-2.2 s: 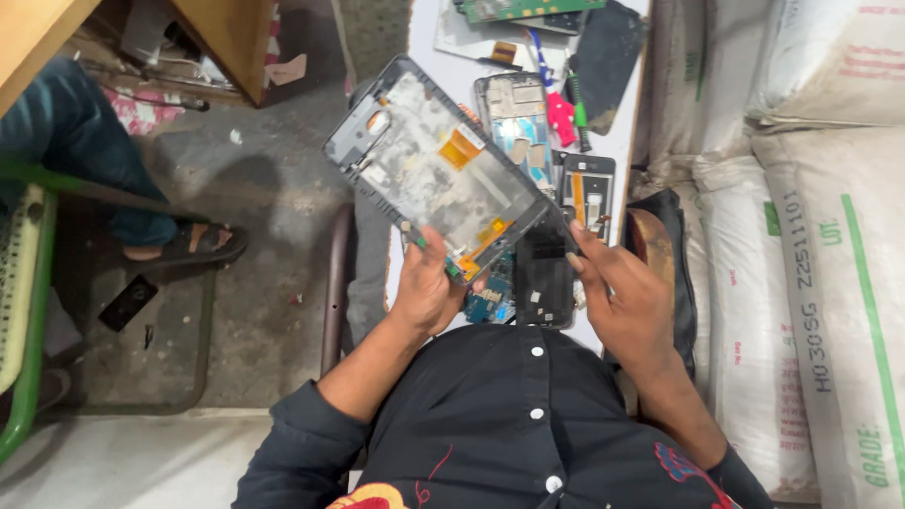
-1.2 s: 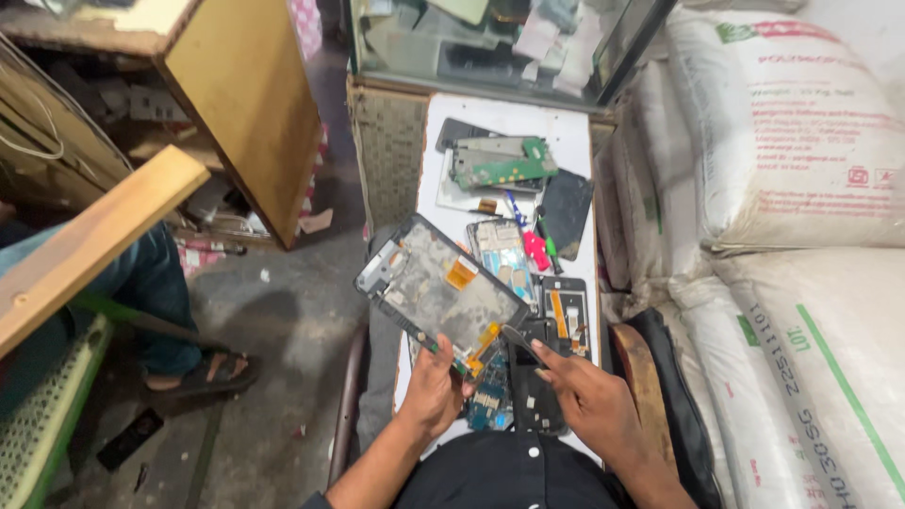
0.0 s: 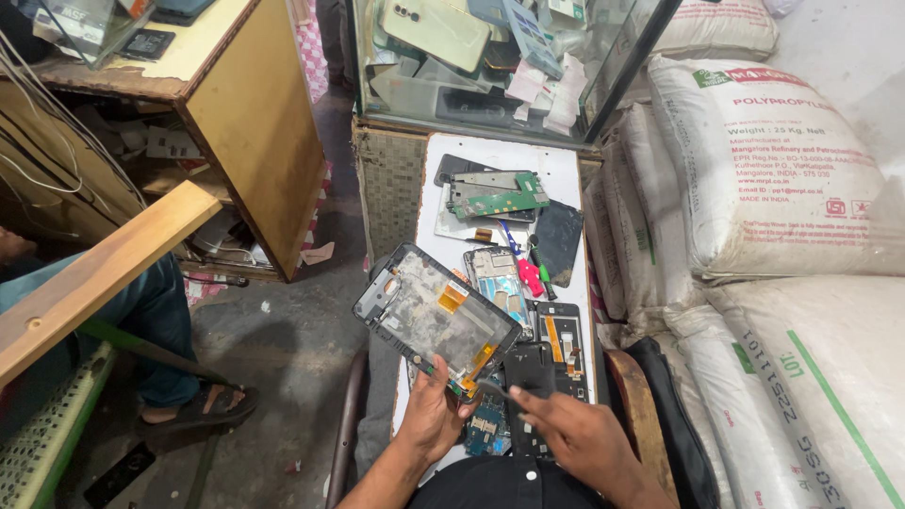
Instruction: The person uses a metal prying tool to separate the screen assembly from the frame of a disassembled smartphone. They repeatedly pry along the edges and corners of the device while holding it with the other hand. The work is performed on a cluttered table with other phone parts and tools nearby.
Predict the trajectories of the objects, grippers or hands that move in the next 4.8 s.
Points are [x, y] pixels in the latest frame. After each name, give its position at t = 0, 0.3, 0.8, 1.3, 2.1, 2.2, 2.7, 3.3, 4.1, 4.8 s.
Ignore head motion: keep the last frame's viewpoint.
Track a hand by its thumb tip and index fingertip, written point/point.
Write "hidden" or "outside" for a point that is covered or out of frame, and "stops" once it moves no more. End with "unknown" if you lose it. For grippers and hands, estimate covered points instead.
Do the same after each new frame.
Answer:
black device frame with screen and orange ribbon cables: [437, 318] [432, 318] [436, 318] [437, 318] [442, 319] [441, 319] [440, 321] [450, 327] [515, 362] [520, 361]
metal prying tool: [506, 397] [502, 405] [512, 397] [515, 392] [544, 363] [530, 376] [529, 378] [517, 398] [507, 371] [514, 341]
left hand: [434, 354]/[463, 345] [433, 355]/[459, 342] [432, 355]/[458, 341] [434, 356]/[459, 343] [439, 359]/[464, 345] [438, 358]/[463, 345] [436, 359]/[459, 345] [445, 366]/[471, 359] [488, 398]/[500, 360] [496, 406]/[502, 363]
right hand: [532, 420]/[518, 385] [524, 427]/[509, 390] [528, 423]/[515, 386] [540, 415]/[518, 382] [548, 396]/[540, 360] [546, 402]/[537, 366] [541, 403]/[532, 367] [548, 428]/[533, 394] [547, 397]/[519, 368] [536, 371]/[519, 334]

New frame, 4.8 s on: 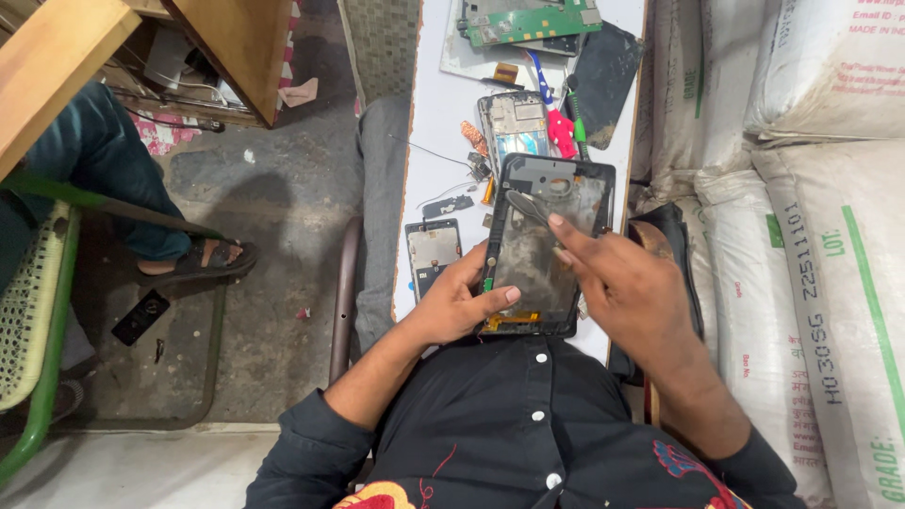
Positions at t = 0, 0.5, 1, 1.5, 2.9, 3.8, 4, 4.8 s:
metal prying tool: [546, 222] [528, 235] [525, 236] [542, 233] [520, 256] [688, 237] [758, 227] [705, 213]
left hand: [514, 294]/[523, 244] [515, 291]/[520, 237] [511, 285]/[513, 232] [514, 290]/[519, 236] [501, 272]/[507, 236] [510, 272]/[516, 231] [505, 268]/[509, 228] [532, 260]/[524, 222]
right hand: [569, 259]/[554, 215] [542, 279]/[538, 228] [545, 281]/[535, 231] [565, 274]/[555, 230] [538, 286]/[525, 249] [690, 235]/[693, 203] [765, 224]/[761, 197] [712, 208]/[702, 195]

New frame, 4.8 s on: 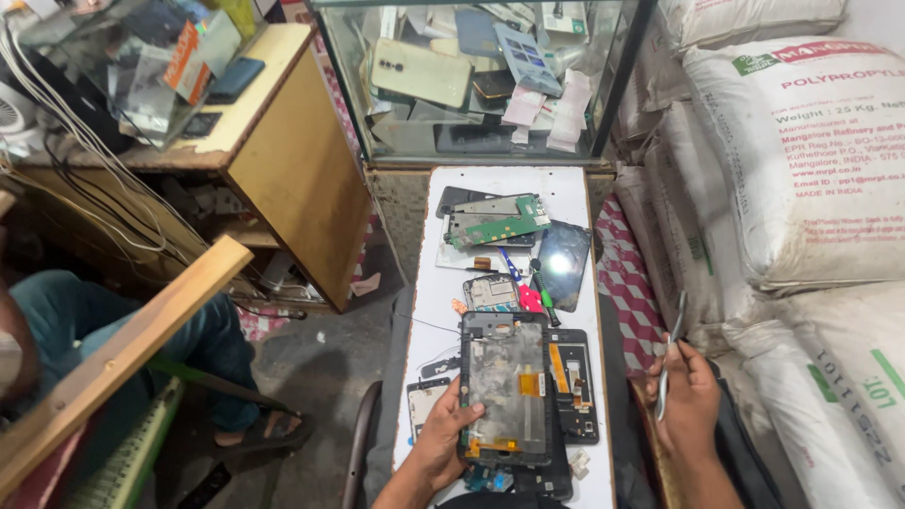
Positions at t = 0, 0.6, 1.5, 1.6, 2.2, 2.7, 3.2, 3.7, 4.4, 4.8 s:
black device frame with screen and orange ribbon cables: [506, 389] [511, 389] [512, 387] [512, 388] [515, 393] [514, 389] [532, 398] [499, 379] [511, 386] [516, 397]
metal prying tool: [669, 356] [659, 353] [654, 354] [654, 353] [653, 355] [653, 354] [656, 354] [588, 397] [592, 383] [600, 382]
left hand: [486, 404]/[489, 372] [491, 404]/[496, 371] [491, 403]/[497, 371] [491, 404]/[498, 372] [492, 414]/[500, 379] [488, 403]/[506, 375] [502, 401]/[534, 386] [504, 413]/[529, 390] [530, 422]/[558, 409] [540, 435]/[562, 420]
right hand: [671, 352]/[664, 340] [660, 349]/[654, 338] [655, 348]/[649, 337] [654, 348]/[650, 337] [655, 350]/[648, 338] [655, 349]/[647, 340] [658, 352]/[653, 339] [597, 418]/[593, 382] [606, 404]/[600, 366] [603, 402]/[602, 365]

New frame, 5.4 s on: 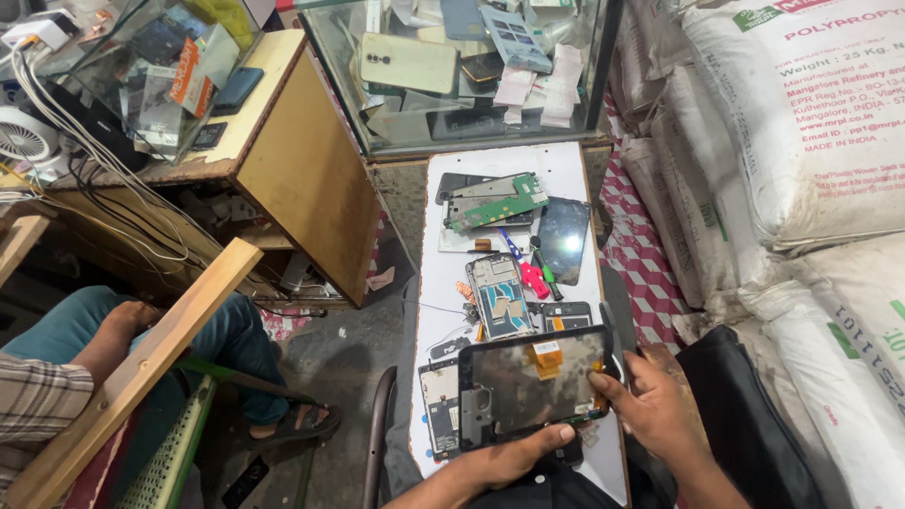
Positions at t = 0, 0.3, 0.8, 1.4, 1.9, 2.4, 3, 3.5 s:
black device frame with screen and orange ribbon cables: [537, 385] [571, 369] [585, 360] [577, 366] [561, 352] [559, 352] [557, 352] [550, 350]
metal prying tool: [615, 348] [668, 320] [684, 316] [672, 329] [677, 321] [625, 350] [588, 360] [620, 339]
left hand: [569, 429]/[584, 417] [579, 458]/[588, 412] [533, 388]/[571, 376] [510, 375]/[566, 364] [484, 363]/[554, 352] [479, 366]/[553, 351] [481, 367]/[551, 350] [475, 367]/[546, 348]
right hand: [599, 378]/[594, 370] [647, 350]/[636, 351] [667, 345]/[652, 346] [648, 351]/[639, 338] [665, 344]/[674, 302] [610, 376]/[616, 334] [587, 380]/[583, 338] [613, 355]/[612, 319]

